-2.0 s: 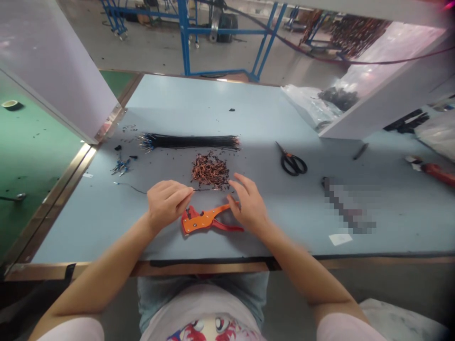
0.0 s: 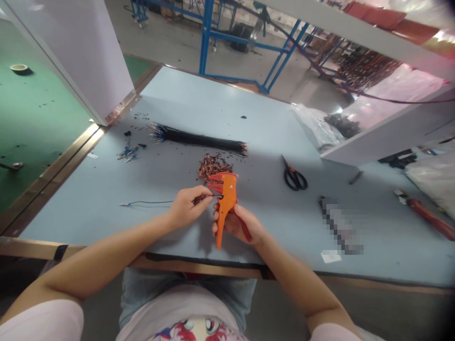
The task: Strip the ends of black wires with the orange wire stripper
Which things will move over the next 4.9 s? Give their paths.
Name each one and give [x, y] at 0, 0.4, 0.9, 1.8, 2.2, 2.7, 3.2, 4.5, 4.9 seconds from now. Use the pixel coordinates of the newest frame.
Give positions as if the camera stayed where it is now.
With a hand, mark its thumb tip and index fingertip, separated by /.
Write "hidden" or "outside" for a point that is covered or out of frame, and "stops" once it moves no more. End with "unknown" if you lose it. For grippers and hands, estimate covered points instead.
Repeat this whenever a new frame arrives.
orange wire stripper: [227, 202] [229, 206] [229, 209] [231, 203] [230, 203] [230, 207] [229, 206] [235, 192] [235, 190]
black wire with blue tip: [171, 201] [174, 206] [175, 207] [172, 206] [174, 205] [176, 206] [176, 206] [149, 198] [154, 195]
left hand: [210, 198]/[212, 199] [214, 204]/[220, 204] [215, 206]/[224, 207] [213, 202]/[219, 199] [214, 202]/[219, 201] [217, 206]/[224, 207] [216, 207]/[223, 207] [193, 178]/[192, 182] [195, 177]/[197, 178]
right hand: [233, 204]/[217, 209] [237, 206]/[219, 216] [236, 208]/[218, 218] [233, 202]/[223, 213] [233, 199]/[222, 213] [232, 204]/[222, 219] [231, 207]/[223, 220] [241, 192]/[227, 198] [240, 188]/[228, 193]

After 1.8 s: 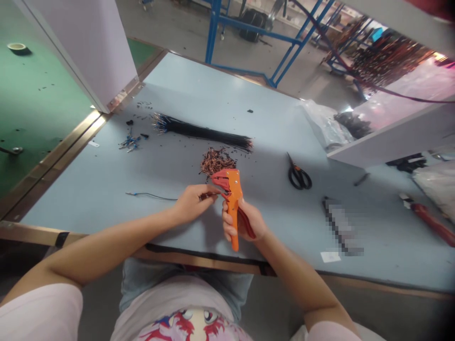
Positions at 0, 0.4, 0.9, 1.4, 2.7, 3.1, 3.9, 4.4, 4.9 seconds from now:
orange wire stripper: [234, 199] [234, 198] [233, 202] [233, 201] [240, 188] [239, 186] [230, 194] stops
black wire with blue tip: [174, 199] [176, 198] [178, 199] [178, 200] [150, 190] [155, 187] [159, 173] [162, 174] [165, 178]
left hand: [216, 197]/[221, 194] [216, 197]/[222, 197] [220, 201]/[227, 202] [219, 202]/[226, 202] [196, 172]/[195, 176] [199, 170]/[200, 172] [201, 171]/[203, 171] [203, 176]/[204, 178] [203, 179]/[206, 180]
right hand: [237, 198]/[226, 209] [237, 194]/[225, 208] [236, 200]/[224, 214] [235, 203]/[225, 215] [245, 188]/[230, 193] [244, 184]/[231, 189] [237, 195]/[220, 202] [234, 202]/[219, 205] [233, 203]/[218, 205]

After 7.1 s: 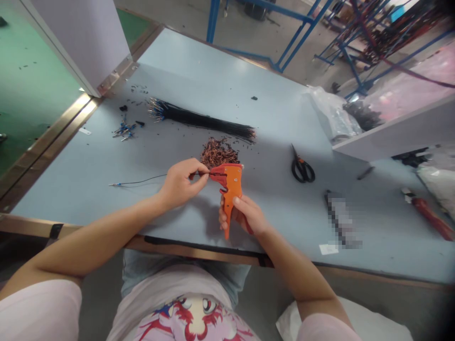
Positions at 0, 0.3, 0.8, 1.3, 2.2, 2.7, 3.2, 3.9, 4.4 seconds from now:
black wire with blue tip: [165, 175] [166, 176] [166, 177] [163, 175] [169, 174] [168, 176] [167, 176] [164, 174] [153, 160]
left hand: [206, 175]/[207, 176] [206, 176]/[207, 180] [206, 176]/[208, 178] [202, 169]/[205, 171] [207, 174]/[210, 175] [207, 175]/[210, 176] [207, 176]/[209, 178] [203, 172]/[206, 173] [188, 155]/[190, 155]
right hand: [233, 199]/[223, 205] [230, 204]/[223, 209] [230, 204]/[227, 210] [240, 196]/[225, 196] [235, 207]/[220, 204] [233, 204]/[222, 208] [230, 207]/[224, 211] [249, 201]/[226, 200] [225, 205]/[227, 189]

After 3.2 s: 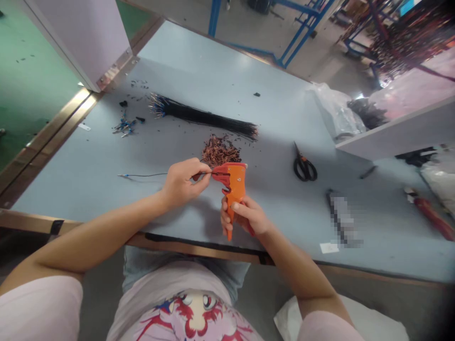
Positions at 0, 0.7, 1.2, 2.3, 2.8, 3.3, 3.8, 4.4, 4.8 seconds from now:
orange wire stripper: [236, 193] [242, 187] [227, 191] [225, 214] stops
black wire with blue tip: [168, 173] [165, 171] [153, 156] [177, 182] [164, 183] [164, 173] [170, 174] [181, 182] [175, 187]
left hand: [208, 174]/[210, 176] [205, 169]/[208, 170] [189, 152]/[191, 152] [217, 194]/[216, 198] [210, 180]/[213, 181] [208, 177]/[210, 175] [213, 181]/[217, 180] [221, 198]/[225, 198] [217, 200]/[212, 205]
right hand: [232, 205]/[226, 209] [251, 199]/[228, 198] [226, 203]/[229, 187] [228, 197]/[227, 201] [242, 211]/[247, 216] [242, 200]/[234, 191] [236, 195]/[230, 188] [229, 201]/[227, 202] [228, 200]/[227, 205]

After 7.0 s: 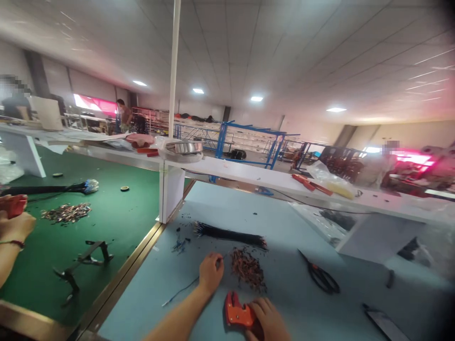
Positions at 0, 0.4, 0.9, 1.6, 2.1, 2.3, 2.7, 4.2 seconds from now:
orange wire stripper: [246, 317] [242, 315] [240, 309] [244, 311] [241, 323] [251, 310] [254, 275] [259, 280]
black wire with blue tip: [196, 280] [198, 283] [197, 283] [194, 284] [196, 283] [194, 285] [193, 284] [206, 274]
left hand: [220, 260]/[223, 261] [224, 267]/[227, 267] [223, 265]/[226, 265] [220, 263]/[222, 266] [221, 262]/[221, 266] [221, 264]/[221, 267] [221, 265]/[223, 269] [227, 268]/[227, 268]
right hand: [248, 331]/[246, 308] [246, 323]/[245, 307] [245, 318]/[245, 305] [243, 325]/[243, 307] [238, 318]/[238, 312] [245, 330]/[244, 303] [256, 280]/[243, 280] [254, 290]/[247, 296]

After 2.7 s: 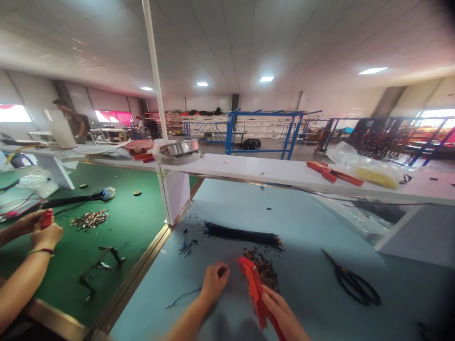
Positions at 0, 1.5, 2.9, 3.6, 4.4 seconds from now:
orange wire stripper: [255, 289] [263, 294] [264, 298] [265, 298] [266, 293]
black wire with blue tip: [199, 289] [210, 280] [211, 280] stops
left hand: [227, 270]/[230, 273] [233, 273]/[233, 273] [239, 282]/[240, 283] [240, 284]/[240, 289] [239, 282]/[241, 282]
right hand: [261, 291]/[249, 289] [263, 299]/[255, 306] [263, 303]/[257, 311] [263, 308]/[261, 318] [265, 305]/[262, 314]

